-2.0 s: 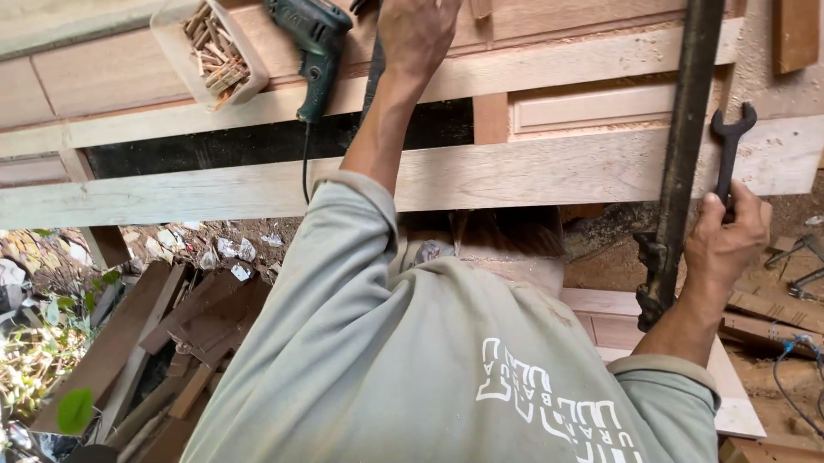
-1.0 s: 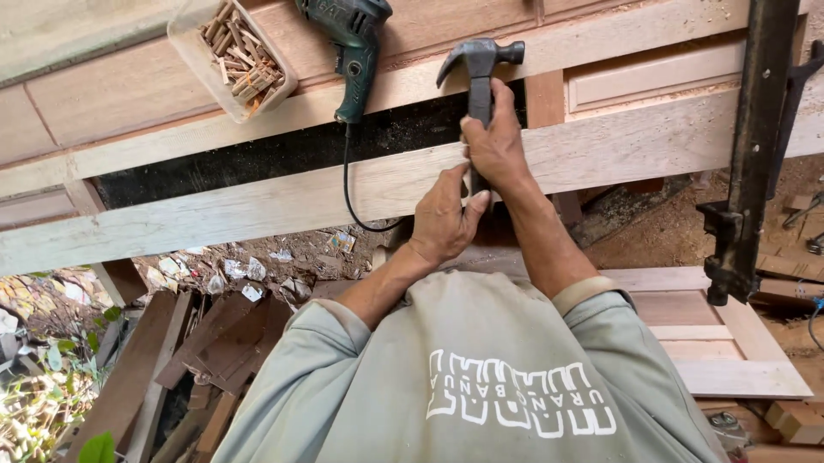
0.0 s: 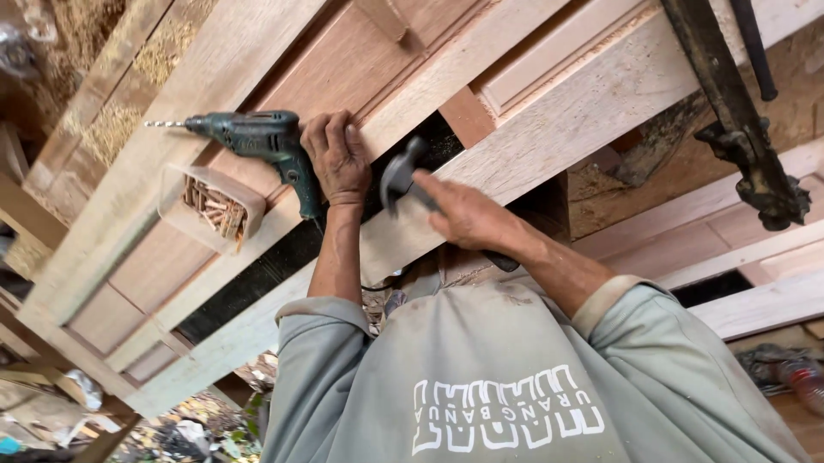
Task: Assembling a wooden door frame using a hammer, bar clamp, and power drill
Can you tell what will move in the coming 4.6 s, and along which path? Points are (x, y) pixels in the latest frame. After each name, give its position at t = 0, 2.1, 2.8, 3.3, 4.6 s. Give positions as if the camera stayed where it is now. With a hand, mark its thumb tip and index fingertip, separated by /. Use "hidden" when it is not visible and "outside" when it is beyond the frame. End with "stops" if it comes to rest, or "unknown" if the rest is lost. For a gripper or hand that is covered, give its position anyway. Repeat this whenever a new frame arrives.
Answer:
claw hammer: (435, 203) (452, 196) (448, 182) (499, 196) (550, 137)
left hand: (351, 130)/(347, 114) (351, 130)/(347, 136) (347, 137)/(336, 126) (346, 134)/(338, 123) (426, 101)/(381, 49)
right hand: (428, 216)/(414, 175) (444, 234)/(431, 192) (423, 214)/(431, 170) (486, 239)/(476, 202) (513, 143)/(520, 138)

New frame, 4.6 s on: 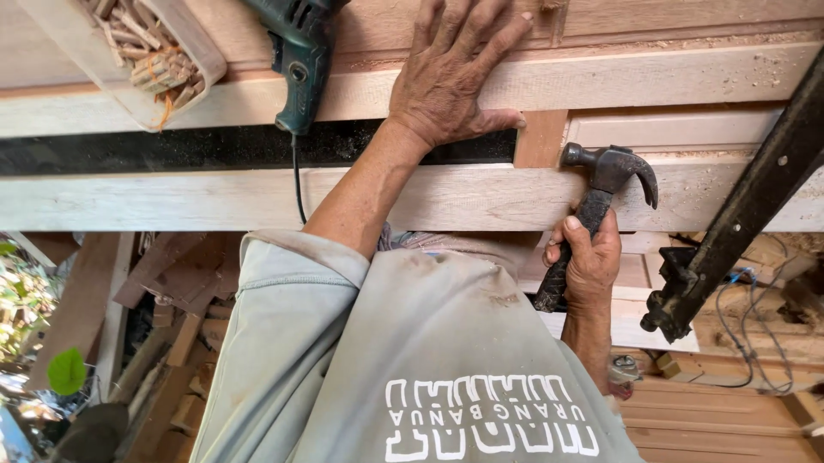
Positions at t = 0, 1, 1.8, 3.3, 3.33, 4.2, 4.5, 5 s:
claw hammer: (590, 216) (678, 188) (673, 182) stops
long metal bar clamp: (762, 180) (762, 180) (789, 92) outside outside outside (692, 42) (485, 53)
left hand: (532, 127)/(525, 22) (519, 130)/(521, 26) (504, 82)/(505, 17) (514, 72)/outside (514, 72)/outside (516, 74)/(497, 8) (505, 68)/(489, 7) (483, 52)/outside
right hand: (571, 216)/(575, 211) (666, 208)/(715, 195) (748, 241)/(760, 236) (767, 219)/(794, 235) (771, 222)/(806, 229) (705, 229)/(789, 179) (596, 248)/(659, 197) (477, 215)/(504, 169)

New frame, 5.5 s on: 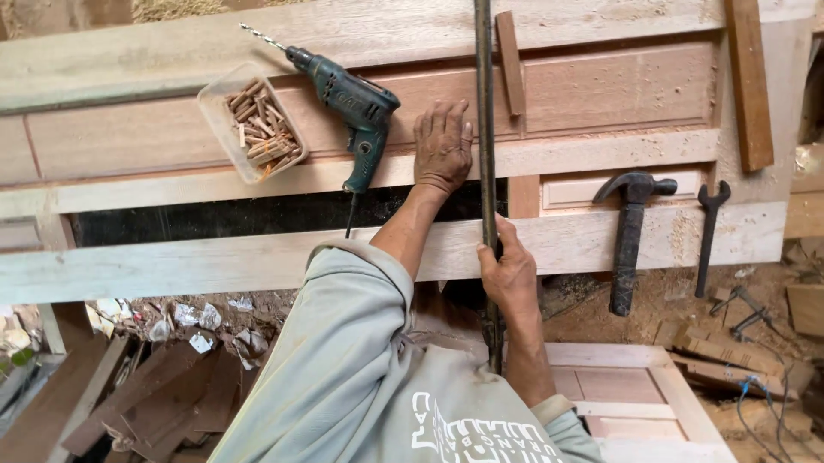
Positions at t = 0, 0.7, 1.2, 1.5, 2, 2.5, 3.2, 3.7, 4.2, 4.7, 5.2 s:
long metal bar clamp: (485, 135) (482, 132) (482, 132) (482, 132) (482, 132) (487, 187) (470, 244) stops
reddish wooden block: hidden hidden hidden hidden hidden hidden hidden (528, 265) (528, 265) (518, 265) (516, 304)
short thin wooden strip: (510, 64) (510, 50) (523, 93) (522, 95) (519, 126) stops
left hand: (469, 126)/(467, 102) (485, 131)/(473, 111) (482, 132)/(471, 110) (481, 132)/(470, 112) (481, 131)/(471, 113) (479, 132)/(475, 116) (456, 244)/(446, 225) (458, 252)/(451, 238) unknown
right hand: (484, 245)/(491, 214) (498, 73)/(518, 67) (522, 102)/(532, 103) (517, 101)/(531, 100) (543, 172)/(550, 169) (523, 336)/(490, 355) (513, 350)/(511, 351) (499, 371)/(494, 370) (553, 297)/(547, 300) (546, 286)/(539, 284) (550, 338)/(561, 342)

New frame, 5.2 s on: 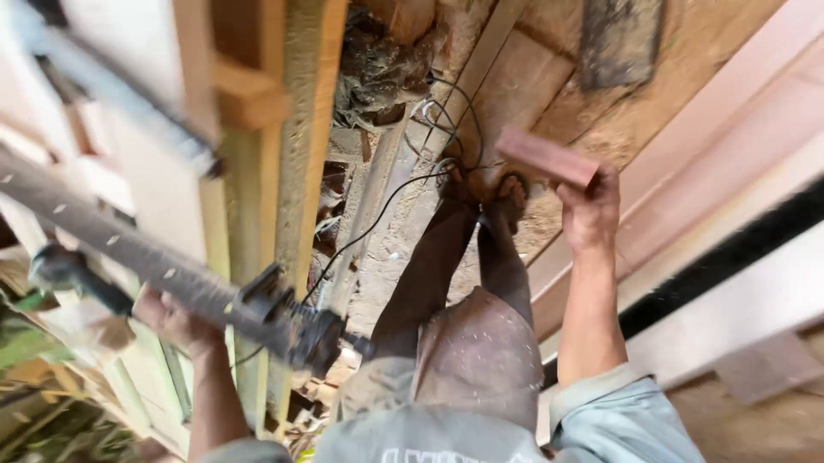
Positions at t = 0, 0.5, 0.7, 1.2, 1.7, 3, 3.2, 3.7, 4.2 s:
long metal bar clamp: (116, 238) (116, 238) (116, 238) (116, 238) (213, 150) (201, 156) (192, 156) (214, 171) (209, 183)
reddish wooden block: (547, 158) (499, 245) (439, 258) (336, 283) (367, 243) (360, 252) (355, 249) (350, 238) (347, 235)
left hand: (171, 277)/(163, 272) (160, 336)/(145, 330) (172, 370)/(146, 359) (205, 416)/(223, 396) (269, 339)/(292, 321) (264, 342)/(282, 335) (257, 342)/(278, 333) (254, 322)/(278, 314) (252, 320)/(278, 313)
right hand: (556, 181)/(585, 165) (421, 420)/(443, 365) outside/(325, 439) outside/(216, 449) (425, 327)/(431, 313) (414, 331)/(418, 330) (410, 339)/(415, 339) (399, 357)/(410, 336) (385, 378)/(399, 344)

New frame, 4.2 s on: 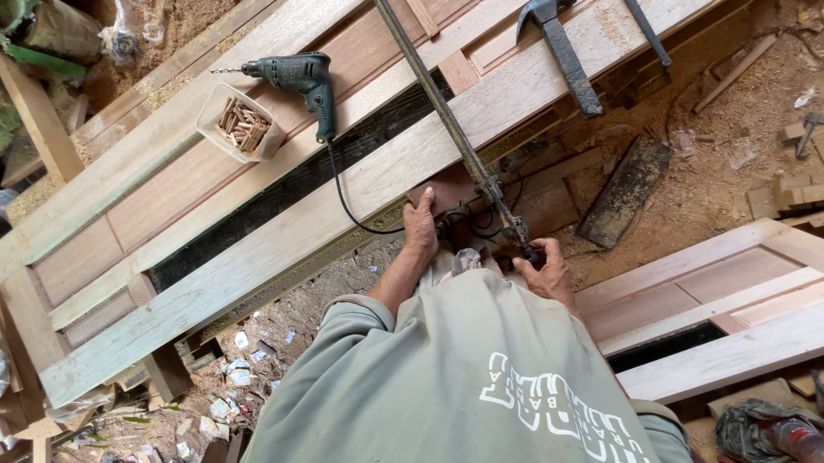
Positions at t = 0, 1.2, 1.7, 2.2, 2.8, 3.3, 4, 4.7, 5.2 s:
long metal bar clamp: (435, 96) (438, 103) (441, 104) (439, 99) (428, 82) (427, 47) (418, 79) (422, 82) (431, 99)
reddish wooden block: (440, 193) (452, 183) (470, 169) (472, 167) (476, 166) (476, 163) (471, 168) stops
left hand: (434, 186)/(428, 198) (445, 170)/(434, 192) (456, 150)/(438, 184) (461, 143)/(451, 173) (460, 150)/(455, 165) (458, 149)/(455, 163) (459, 146)/(451, 167) (458, 151)/(445, 176) (463, 152)/(452, 173)
right hand: (518, 258)/(536, 242) (517, 260)/(533, 242) (518, 259)/(533, 245) (519, 257)/(535, 243) (517, 255)/(533, 237) (515, 253)/(529, 235) (515, 252)/(526, 240) (504, 245)/(530, 237) (500, 250)/(507, 251)

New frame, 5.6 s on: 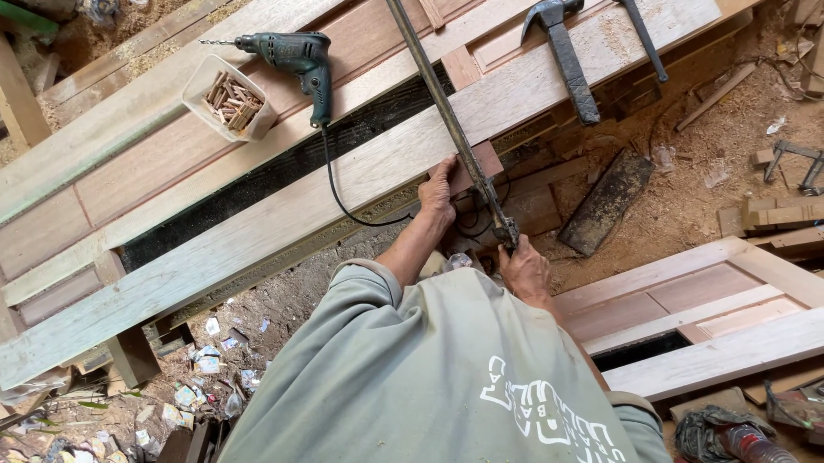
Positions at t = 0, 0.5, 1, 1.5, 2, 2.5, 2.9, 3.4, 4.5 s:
long metal bar clamp: (436, 93) (435, 98) (433, 97) (435, 116) (435, 116) (435, 116) (435, 108) (437, 112) (454, 140)
reddish wooden block: (467, 168) (454, 178) (434, 187) (426, 222) (426, 216) (434, 204) (436, 196) (435, 189) (465, 170)
left hand: (461, 148)/(448, 169) (446, 160)/(426, 184) (424, 177)/(413, 188) (383, 193)/(403, 194) (403, 197)/(415, 193) (427, 209)/(418, 200) (430, 198)/(421, 198) (423, 182)/(417, 190) (444, 157)/(447, 167)
right hand: (499, 249)/(518, 246) (490, 253)/(515, 243) (498, 257)/(518, 257) (465, 233)/(438, 250) (428, 230)/(433, 218) (469, 253)/(470, 246) (533, 249)/(509, 252) (526, 250)/(516, 249) (500, 260)/(515, 247)

